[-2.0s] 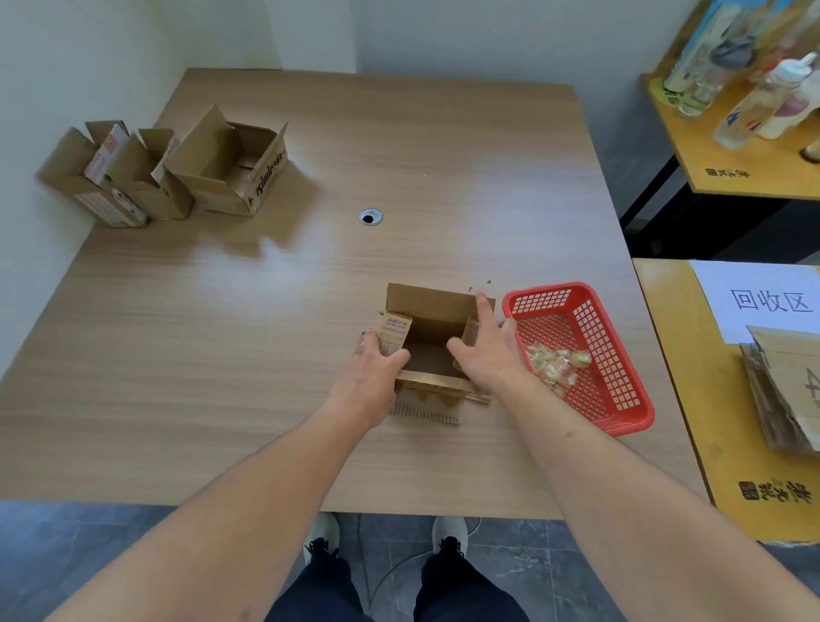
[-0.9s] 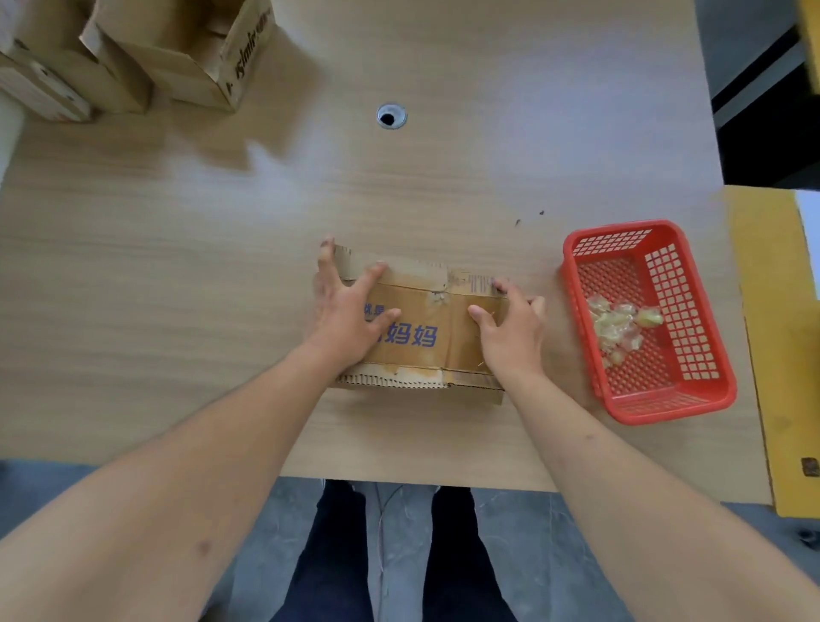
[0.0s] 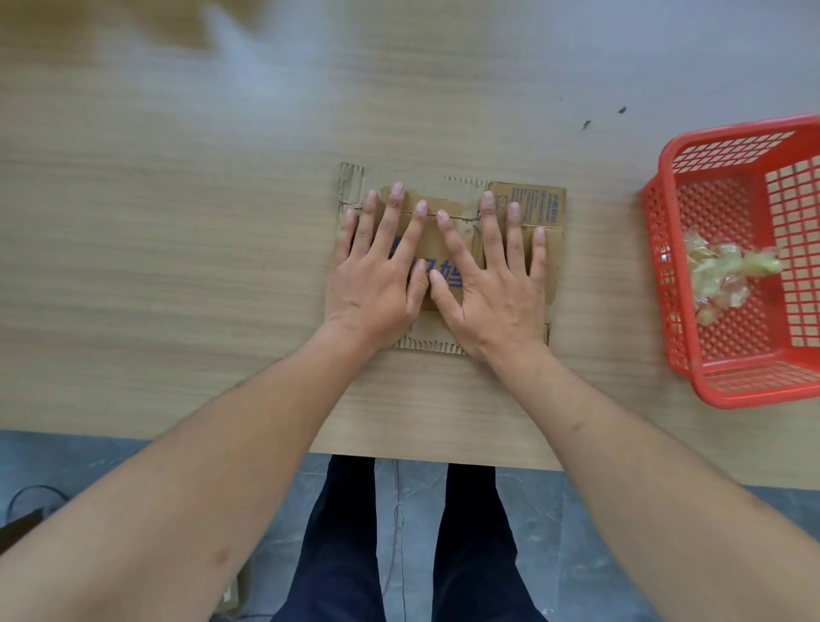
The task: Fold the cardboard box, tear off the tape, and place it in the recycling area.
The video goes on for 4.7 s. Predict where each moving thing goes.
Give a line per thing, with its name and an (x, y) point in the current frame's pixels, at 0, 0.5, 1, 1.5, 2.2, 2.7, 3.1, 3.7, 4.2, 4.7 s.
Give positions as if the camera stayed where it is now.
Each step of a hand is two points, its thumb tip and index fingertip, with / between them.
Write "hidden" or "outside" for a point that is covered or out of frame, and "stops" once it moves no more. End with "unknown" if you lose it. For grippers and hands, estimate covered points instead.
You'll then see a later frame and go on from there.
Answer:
cardboard box with blue Chinese lettering: (446, 260) (446, 268) (448, 269) (450, 275) (495, 250) hidden hidden hidden outside outside
left hand: (417, 261)/(413, 206) (382, 273)/(351, 218) (403, 319)/(368, 256) (414, 322)/(375, 242) (390, 324)/(328, 166) unknown
right hand: (437, 274)/(453, 215) (473, 289)/(513, 228) (475, 287)/(513, 229) (500, 322)/(528, 267) (582, 339)/(701, 208) unknown

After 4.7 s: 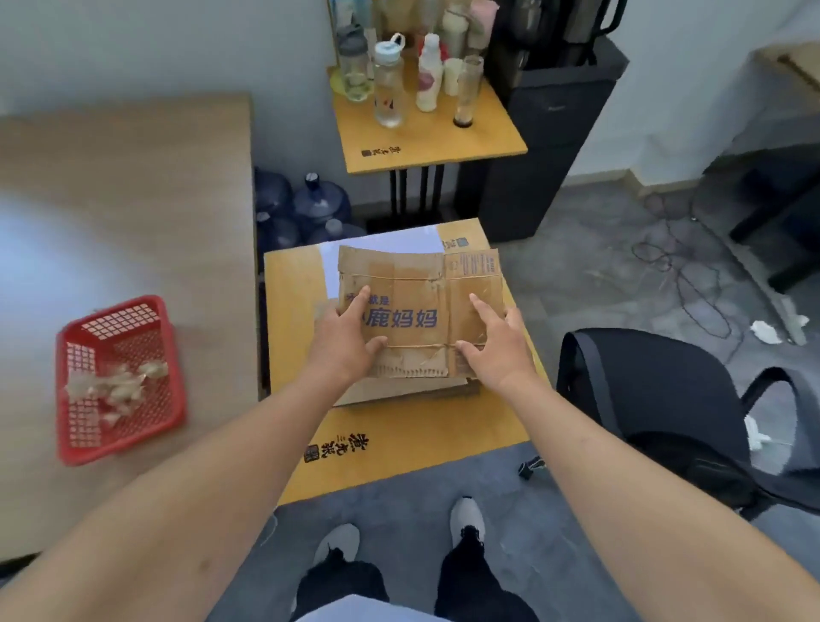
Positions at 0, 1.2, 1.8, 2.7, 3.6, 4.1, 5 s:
cardboard box with blue Chinese lettering: (420, 312) (400, 344) (400, 349) (400, 349) hidden hidden hidden
left hand: (386, 334)/(363, 283) (395, 362)/(393, 341) (374, 333)/(365, 318) outside outside outside outside
right hand: (461, 340)/(476, 291) (422, 361)/(412, 334) (391, 320)/(394, 296) outside/(35, 347) outside outside outside

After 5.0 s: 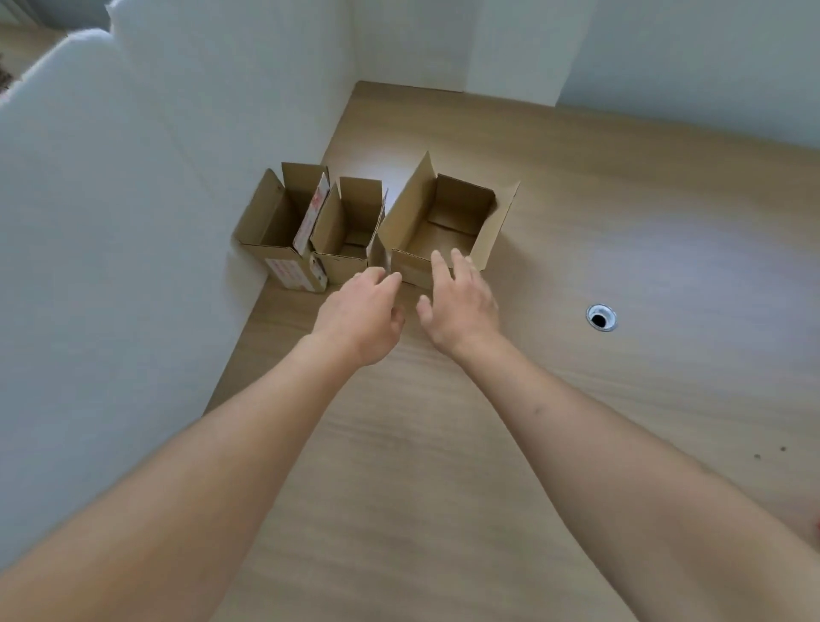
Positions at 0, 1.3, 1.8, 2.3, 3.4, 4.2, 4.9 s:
taped cardboard box with black logo and white labels: (445, 228) (507, 431) (531, 471) (520, 475) (477, 490) (483, 495) (487, 495)
left hand: (400, 305)/(396, 271) (516, 541)/(483, 449) (529, 610)/(520, 488) (533, 463)/(522, 403) (577, 549)/(591, 502) (604, 580)/(587, 505) (603, 604)/(593, 515)
right hand: (423, 296)/(441, 250) (528, 578)/(546, 539) (547, 597)/(555, 566) (577, 621)/(593, 621) (607, 559)/(557, 556) (608, 604)/(606, 596) (625, 612)/outside

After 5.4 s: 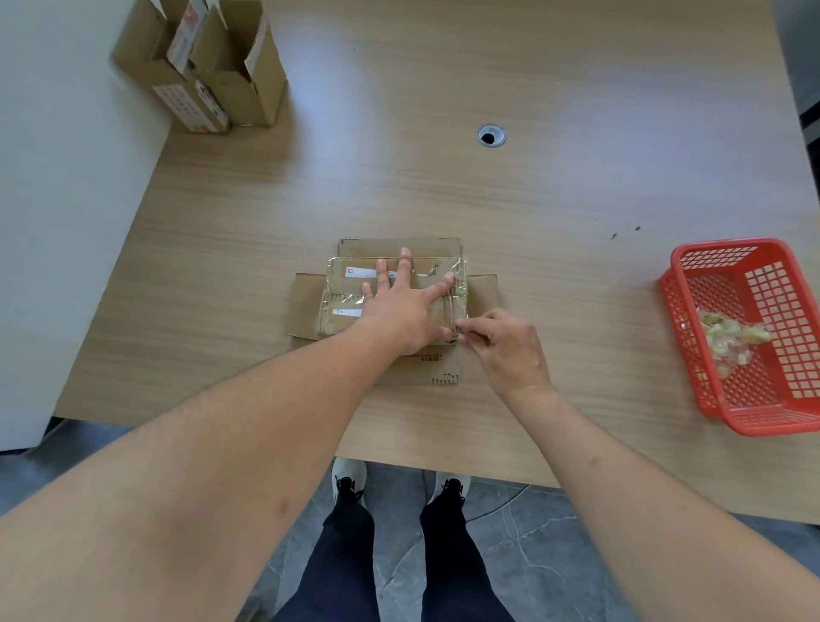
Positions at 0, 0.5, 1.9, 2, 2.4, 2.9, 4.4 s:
right hand: (462, 335)/(459, 322) (475, 311)/(479, 313) (476, 299)/(477, 306) (476, 300)/(476, 308) (455, 310)/(448, 305) (460, 305)/(454, 305) (461, 308)/(462, 285)

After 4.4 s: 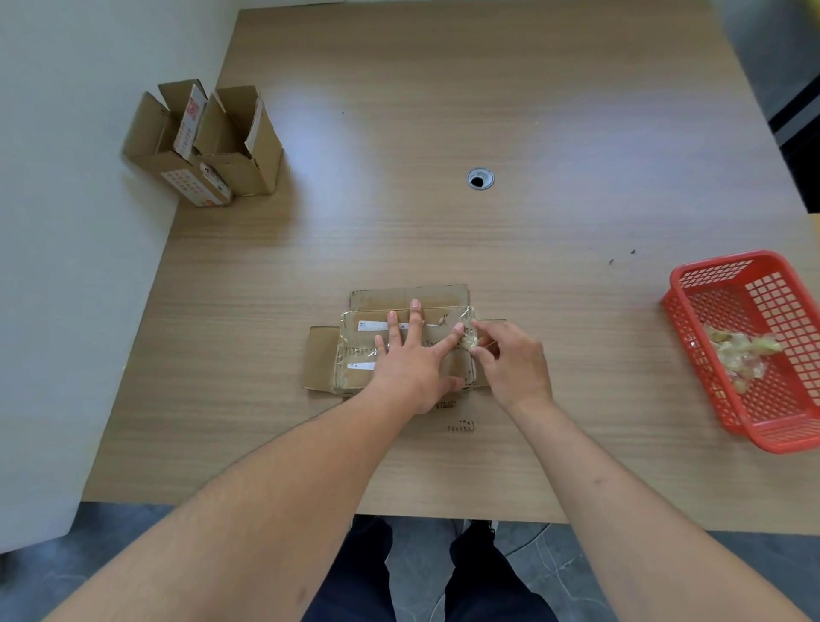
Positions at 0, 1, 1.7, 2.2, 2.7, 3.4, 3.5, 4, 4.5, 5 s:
small scrap of clear tape: hidden hidden hidden hidden hidden hidden hidden (471, 312) (489, 320) (510, 322)
left hand: (463, 378)/(459, 321) (461, 376)/(459, 323) (457, 351)/(459, 331) (452, 349)/(457, 316) (452, 352)/(456, 318) (453, 352)/(458, 318) (453, 352)/(458, 319) (454, 352)/(459, 319) (458, 354)/(465, 321) (462, 355)/(470, 323)
right hand: (473, 351)/(471, 329) (487, 335)/(487, 339) (479, 338)/(472, 331) (493, 305)/(484, 299) (475, 325)/(482, 310) (483, 308)/(486, 306) (480, 306)/(481, 302) (467, 311)/(473, 306) (485, 322)/(497, 315) (518, 317)/(525, 313)

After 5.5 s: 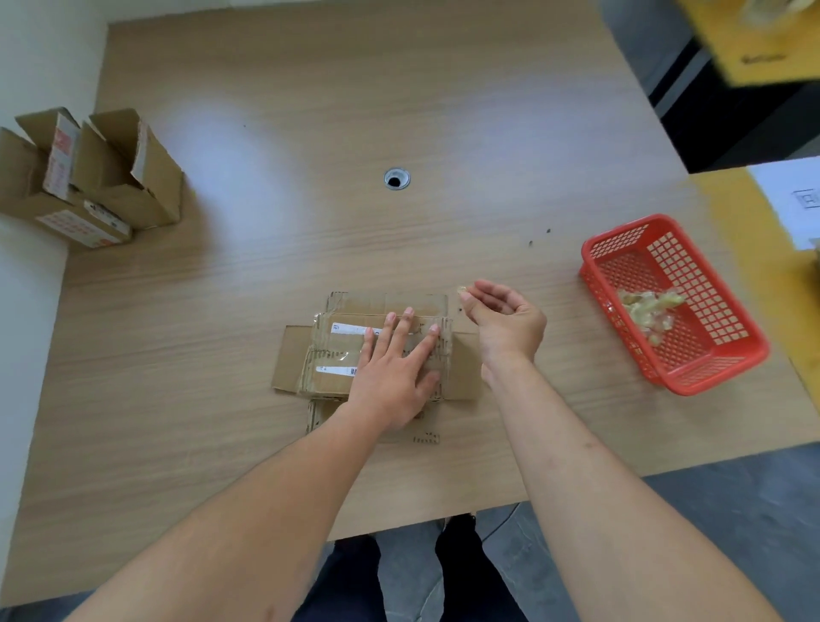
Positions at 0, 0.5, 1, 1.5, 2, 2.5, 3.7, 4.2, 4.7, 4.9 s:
taped cardboard box with black logo and white labels: (377, 359) (448, 342) (468, 339) (467, 353) (456, 359) (459, 347) (444, 337) stops
small scrap of clear tape: (461, 294) (643, 277) hidden hidden hidden hidden hidden hidden hidden hidden
left hand: (437, 368)/(434, 322) (507, 347)/(498, 306) (521, 341)/(506, 306) (471, 335)/(461, 298) (483, 389)/(484, 333) (481, 370)/(493, 319) (482, 345)/(469, 297) (497, 357)/(471, 299) (489, 366)/(471, 301) (489, 367)/(470, 302)
right hand: (462, 298)/(477, 289) (639, 284)/(657, 278) (630, 280)/(626, 273) (510, 323)/(511, 310) (497, 342)/(493, 318) (534, 354)/(533, 357) (512, 383)/(510, 387) (518, 375)/(510, 375) (517, 368)/(508, 370) (533, 350)/(527, 351)

